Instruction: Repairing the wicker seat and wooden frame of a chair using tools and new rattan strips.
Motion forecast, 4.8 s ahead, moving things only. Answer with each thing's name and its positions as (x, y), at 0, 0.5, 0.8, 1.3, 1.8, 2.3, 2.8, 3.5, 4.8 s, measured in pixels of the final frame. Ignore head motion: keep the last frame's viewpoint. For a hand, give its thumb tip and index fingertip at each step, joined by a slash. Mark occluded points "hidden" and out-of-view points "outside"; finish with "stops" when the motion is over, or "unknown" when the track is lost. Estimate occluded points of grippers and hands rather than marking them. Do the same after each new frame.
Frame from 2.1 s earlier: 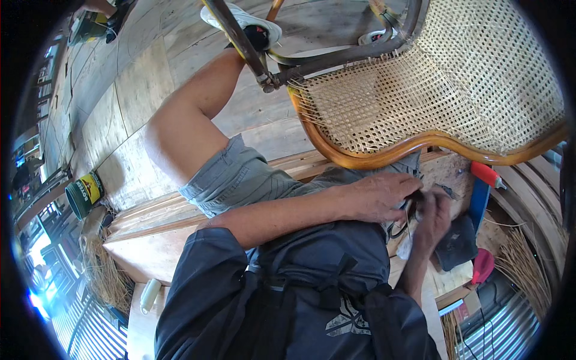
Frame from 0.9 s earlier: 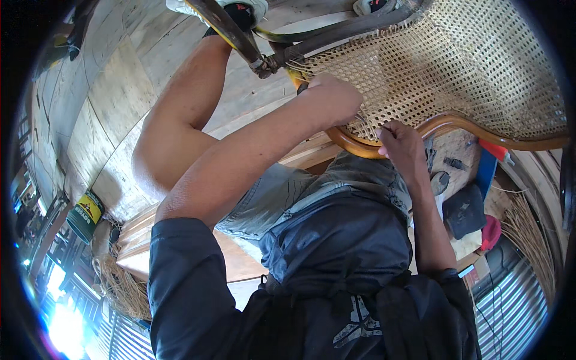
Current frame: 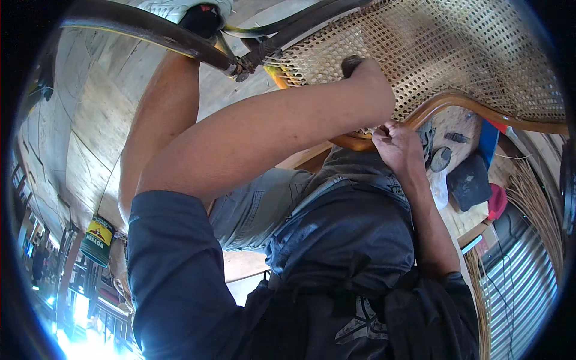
dark-handled metal awl: (364, 83) (372, 89) (336, 84) (292, 46) (214, 81) (173, 97) (305, 98) (339, 87) (328, 84)
thin rattan strip: hidden hidden hidden (378, 129) (278, 82) (276, 81) (359, 121) hidden hidden
left hand: (359, 115)/(359, 111) (361, 122)/(362, 118) (351, 108)/(353, 105) (318, 77)/(310, 66) (254, 79)/(236, 79) (236, 77)/(205, 86) (334, 111)/(321, 106) (348, 113)/(344, 108) (343, 111)/(345, 105)
right hand: (375, 130)/(380, 131) (368, 132)/(374, 130) (362, 123)/(371, 124) (386, 133)/(380, 119) (371, 119)/(372, 115) (347, 93)/(352, 91) (368, 123)/(372, 130) (369, 125)/(375, 131) (360, 120)/(361, 122)

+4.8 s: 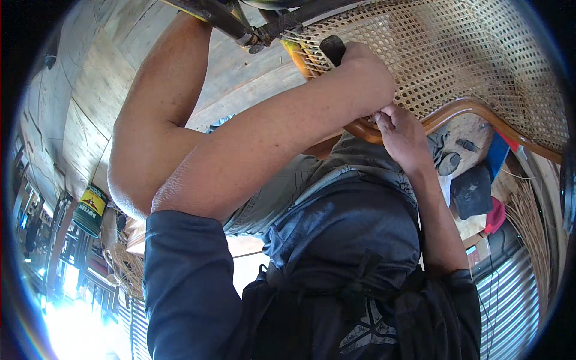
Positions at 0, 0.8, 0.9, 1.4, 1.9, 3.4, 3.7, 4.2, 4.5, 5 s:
dark-handled metal awl: (349, 68) (210, 48) (210, 49) (291, 54) (331, 61) (213, 55) (188, 62) (289, 65) (294, 62) (298, 56)
thin rattan strip: hidden (290, 62) (290, 63) (376, 111) (374, 115) (294, 70) (300, 70) (347, 94) (347, 92) (344, 89)
left hand: (362, 99)/(363, 93) (245, 43)/(230, 48) (243, 42)/(225, 47) (331, 72)/(324, 67) (349, 88)/(347, 84) (244, 62)/(241, 54) (257, 58)/(239, 56) (320, 75)/(312, 73) (313, 64)/(310, 64) (318, 60)/(318, 57)
right hand: (377, 111)/(377, 113) (378, 103)/(379, 100) (377, 100)/(379, 95) (380, 100)/(379, 107) (378, 109)/(384, 114) (366, 98)/(373, 93) (342, 71)/(350, 73) (366, 107)/(372, 113) stops

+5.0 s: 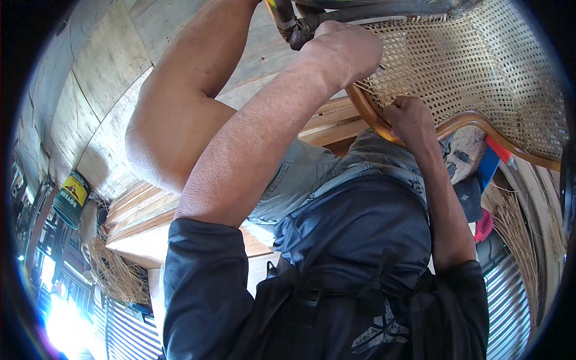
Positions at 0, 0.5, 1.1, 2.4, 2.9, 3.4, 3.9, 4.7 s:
dark-handled metal awl: (337, 52) (331, 54) (342, 90) (322, 90) (333, 80) (329, 92) (326, 100) (335, 75)
thin rattan strip: (369, 91) (372, 90) hidden hidden hidden hidden hidden (355, 83)
left hand: (357, 58)/(354, 57) (351, 61)/(350, 60) (356, 90)/(348, 85) (348, 96)/(339, 90) (352, 97)/(346, 101) (355, 99)/(343, 94) (365, 94)/(342, 96) (356, 67)/(339, 78)
right hand: (391, 107)/(395, 116) (389, 103)/(396, 106) (385, 97)/(390, 98) (377, 94)/(377, 93) (377, 93)/(376, 92) (378, 93)/(376, 91) (375, 92)/(379, 89) (383, 99)/(384, 94)

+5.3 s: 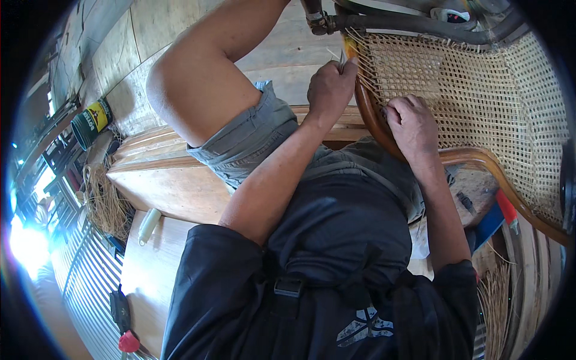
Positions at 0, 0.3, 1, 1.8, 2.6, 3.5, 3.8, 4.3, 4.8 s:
dark-handled metal awl: (338, 74) (346, 98) (344, 80) (345, 80) (309, 89) (347, 86) (350, 89) (349, 91) (349, 94)
large black loop-handled scissors: hidden hidden hidden hidden (414, 208) (449, 243) (444, 211) (396, 170) (391, 162)
thin rattan strip: (353, 70) hidden hidden hidden (347, 73) (355, 84) (354, 81) (341, 74) (329, 66)
left hand: (355, 67)/(345, 73) (374, 98)/(365, 86) (364, 90)/(353, 88) (371, 93)/(357, 87) (333, 50)/(331, 61) (363, 88)/(356, 90) (364, 92)/(356, 91) (364, 93)/(357, 96) (363, 96)/(358, 96)
right hand: (389, 108)/(394, 106) (392, 110)/(396, 109) (393, 111)/(391, 105) (398, 119)/(391, 107) (428, 192)/(434, 188) (455, 231)/(455, 221) (452, 204)/(437, 193) (382, 121)/(380, 155) (374, 108)/(374, 144)

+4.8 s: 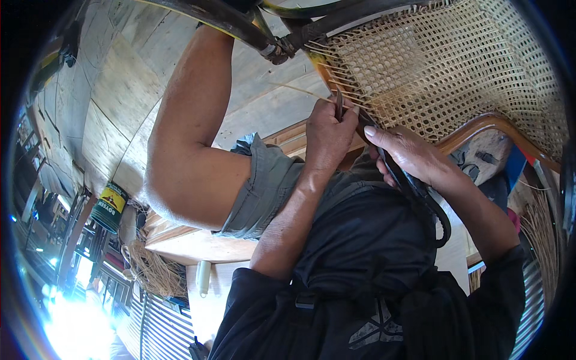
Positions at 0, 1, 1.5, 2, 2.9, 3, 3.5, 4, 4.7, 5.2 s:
dark-handled metal awl: (337, 112) (339, 117) (336, 116) (328, 111) (320, 107) (319, 106) (322, 103) (320, 97) (321, 93) (324, 94)
large black loop-handled scissors: (401, 175) (399, 172) (396, 169) (393, 161) (386, 165) (386, 159) (388, 153) (387, 146) (384, 142) (382, 143)
thin rattan strip: (306, 92) (312, 85) (315, 82) (311, 82) (305, 81) (296, 76) (293, 73) (289, 64) (300, 57) (293, 58)
left hand: (352, 109)/(347, 109) (346, 111)/(343, 100) (347, 110)/(341, 107) (335, 103)/(332, 97) (326, 98)/(325, 96) (329, 98)/(327, 97) (335, 94)/(331, 96) (331, 88)/(328, 89) (328, 85)/(325, 84) (331, 85)/(328, 87)
right hand: (368, 128)/(380, 160) (373, 130)/(379, 165) (363, 123)/(374, 158) (364, 118)/(374, 153) (356, 134)/(374, 170) (360, 126)/(375, 163) (356, 115)/(365, 143) (353, 106)/(372, 142) (351, 101)/(368, 136) (350, 114)/(351, 125)

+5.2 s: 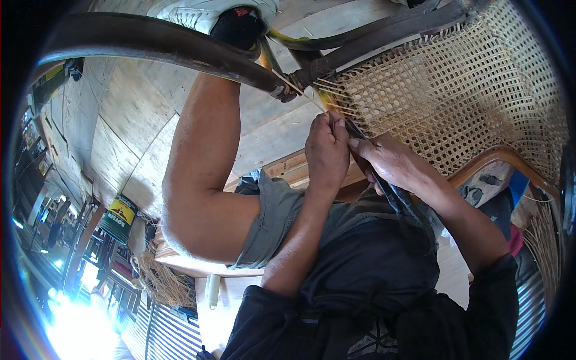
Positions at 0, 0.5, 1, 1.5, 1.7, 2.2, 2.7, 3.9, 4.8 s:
dark-handled metal awl: (332, 130) (332, 129) (328, 128) (321, 115) (322, 115) (314, 112) (316, 107) (317, 108) (310, 109)
large black loop-handled scissors: (387, 182) (387, 178) (385, 175) (378, 168) (378, 166) (375, 164) (369, 153) stops
thin rattan strip: (301, 93) (298, 92) (294, 92) (294, 85) (288, 81) (291, 83) (293, 80) (301, 84) (294, 89)
left hand: (339, 122)/(337, 123) (338, 120)/(337, 114) (336, 121)/(332, 115) (328, 108)/(325, 104) (330, 107)/(328, 107) (319, 105)/(315, 97) (321, 103)/(316, 90) (321, 103)/(319, 89) (314, 102)/(308, 89)
right hand: (357, 154)/(359, 163) (355, 135)/(371, 169) (348, 136)/(367, 168) (346, 131)/(364, 162) (344, 132)/(362, 161) (340, 118)/(357, 155) (335, 107)/(349, 141) (333, 103)/(348, 135) (336, 98)/(348, 134)

